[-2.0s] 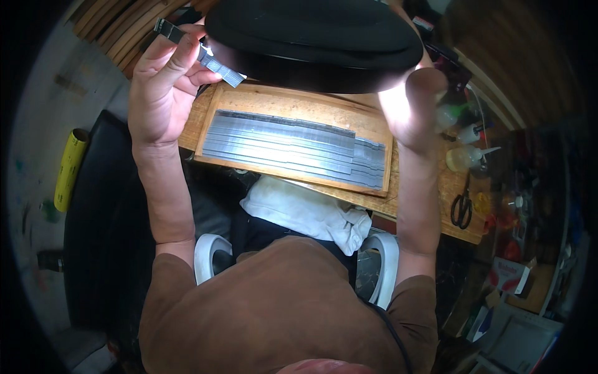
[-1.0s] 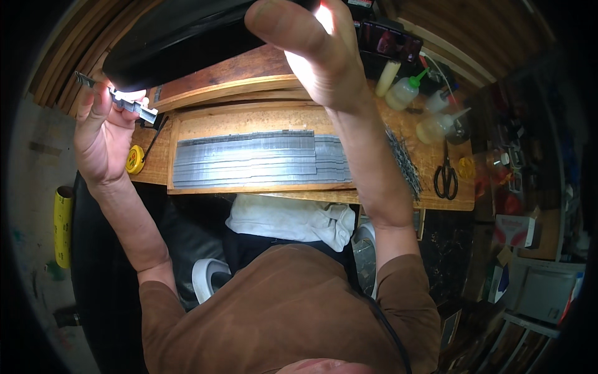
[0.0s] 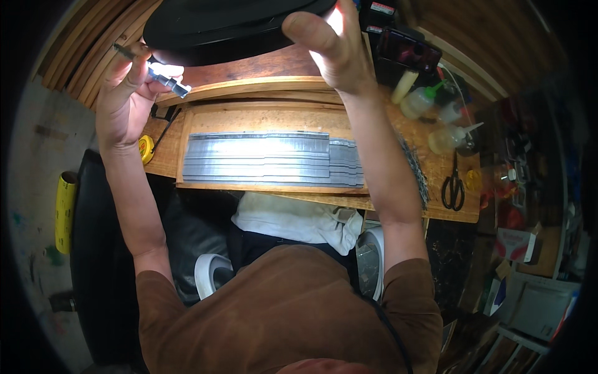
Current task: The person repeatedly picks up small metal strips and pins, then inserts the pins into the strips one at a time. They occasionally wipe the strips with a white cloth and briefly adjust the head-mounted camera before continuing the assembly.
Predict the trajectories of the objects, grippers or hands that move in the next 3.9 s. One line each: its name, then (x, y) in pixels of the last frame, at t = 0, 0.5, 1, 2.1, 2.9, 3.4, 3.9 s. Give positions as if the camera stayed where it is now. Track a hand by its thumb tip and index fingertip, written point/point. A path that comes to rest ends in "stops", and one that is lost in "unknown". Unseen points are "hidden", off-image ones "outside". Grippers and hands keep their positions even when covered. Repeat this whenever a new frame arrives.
black desk lamp: (238, 28) (235, 37) (239, 56) (239, 56) (239, 56) hidden hidden
stack of small gray metal strips: (157, 75) (156, 75) (167, 150) hidden hidden hidden hidden
left hand: (133, 70)/(147, 45) (133, 69)/(146, 46) (174, 151)/(178, 136) (306, 227)/(309, 224) (293, 233)/(296, 229) (288, 229)/(292, 224) (288, 231)/(292, 224)
right hand: (284, 20)/outside (303, 31)/outside (302, 156)/(342, 83) (302, 220)/(301, 214) (288, 230)/(289, 223) (284, 230)/(282, 219) (283, 232)/(281, 222)

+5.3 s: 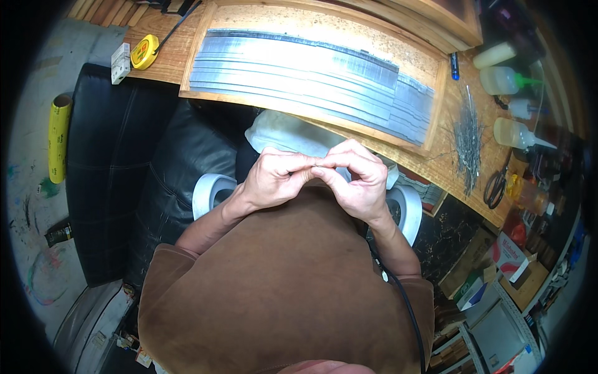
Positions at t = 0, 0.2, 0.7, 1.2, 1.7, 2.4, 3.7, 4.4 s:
stack of small gray metal strips: hidden hidden hidden hidden hidden (316, 141) (342, 185) (327, 164)
left hand: (319, 172)/(325, 161) (317, 172)/(325, 161) (318, 170)/(324, 161) (321, 172)/(327, 160) (339, 172)/(348, 162) (330, 154)/(335, 145) (341, 182)/(345, 179) (329, 172)/(326, 172)
right hand: (315, 172)/(318, 164) (314, 172)/(317, 163) (318, 169)/(319, 162) (320, 169)/(320, 162) (341, 167)/(342, 160) (458, 157)/(461, 154) (341, 169)/(343, 163) (325, 168)/(328, 157)

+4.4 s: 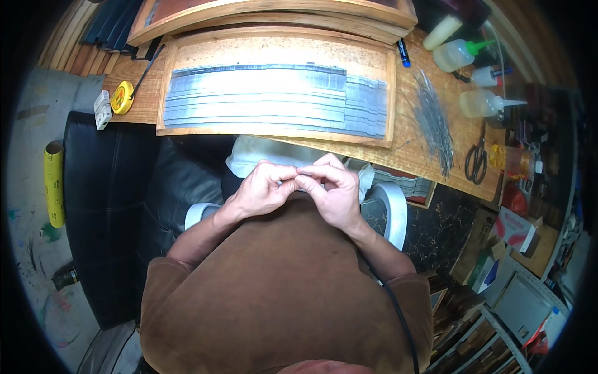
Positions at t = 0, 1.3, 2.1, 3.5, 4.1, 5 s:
stack of small gray metal strips: (299, 175) hidden hidden hidden hidden (310, 163)
left hand: (303, 182)/(300, 183) (289, 182)/(295, 175) (290, 184)/(291, 179) (293, 183)/(296, 170) (315, 177)/(326, 161) (311, 168)/(322, 156)
right hand: (297, 179)/(298, 168) (286, 183)/(282, 175) (286, 184)/(284, 174) (290, 179)/(290, 174) (326, 173)/(327, 166) (400, 141)/(405, 130)

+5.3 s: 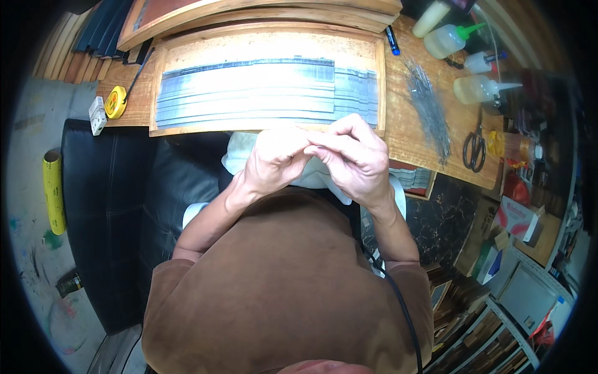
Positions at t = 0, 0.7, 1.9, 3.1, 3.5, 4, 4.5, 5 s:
stack of small gray metal strips: (302, 166) (302, 188) (311, 178) stops
left hand: (315, 151)/(326, 142) (311, 175)/(317, 176) (286, 183)/(295, 173) (284, 184)/(295, 171) (285, 184)/(295, 170) (286, 181)/(295, 169) (289, 181)/(297, 169) (302, 164)/(313, 150)
right hand: (311, 153)/(310, 135) (307, 161)/(301, 159) (282, 182)/(283, 171) (284, 185)/(281, 173) (285, 186)/(285, 178) (288, 180)/(287, 173) (290, 178)/(291, 172) (386, 142)/(386, 137)

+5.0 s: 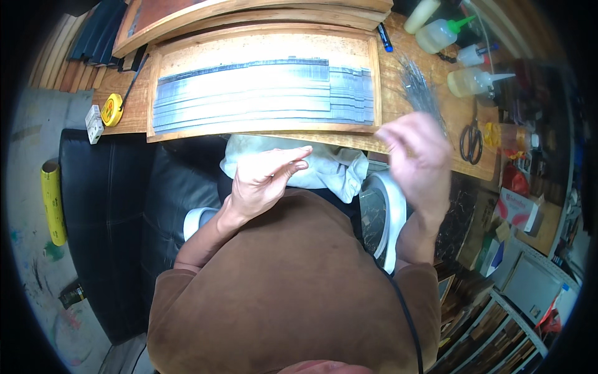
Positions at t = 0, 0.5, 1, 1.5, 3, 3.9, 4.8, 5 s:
stack of small gray metal strips: (312, 178) (309, 179) (307, 180) (299, 178) (306, 174) (306, 173) (306, 172) hidden
left hand: (300, 164)/(310, 149) (301, 147)/(320, 137) (310, 185)/(316, 180) (306, 164)/(311, 167) (281, 181)/(285, 177) (284, 180)/(291, 168) stops
right hand: (382, 137)/(382, 132) (306, 154)/(302, 139) (307, 168)/(308, 164) (300, 151)/(294, 152) (280, 184)/(278, 173) (280, 181)/(281, 172) (285, 177)/(285, 170) (285, 177)/(283, 170)

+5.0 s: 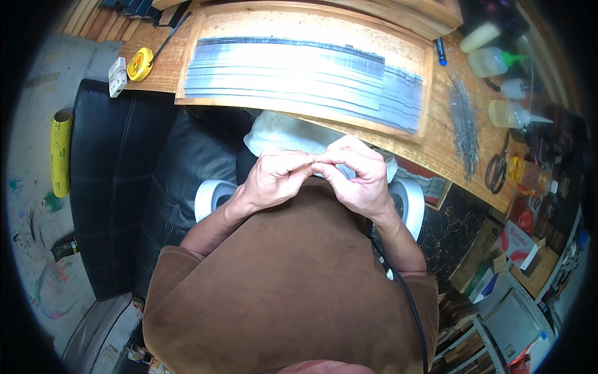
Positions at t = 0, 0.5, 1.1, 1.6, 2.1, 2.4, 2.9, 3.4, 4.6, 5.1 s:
stack of small gray metal strips: hidden hidden hidden hidden (332, 172) (323, 163) hidden hidden (345, 165) (345, 168)
left hand: (314, 167)/(324, 158) (317, 159)/(327, 148) (345, 164)/(360, 152) (346, 153)/(360, 145) (342, 159)/(346, 163) (325, 164)/(328, 165) (317, 161)/(317, 165) (315, 161)/(319, 163) (316, 166)/(315, 169) (315, 167)/(319, 167)
right hand: (319, 167)/(319, 160) (366, 154)/(367, 152) (352, 158)/(351, 152) (348, 149)/(350, 140) (341, 143)/(334, 148) (327, 159)/(327, 150) (316, 167)/(316, 153) (318, 165)/(316, 154) (318, 168)/(317, 157) (316, 170)/(319, 159)

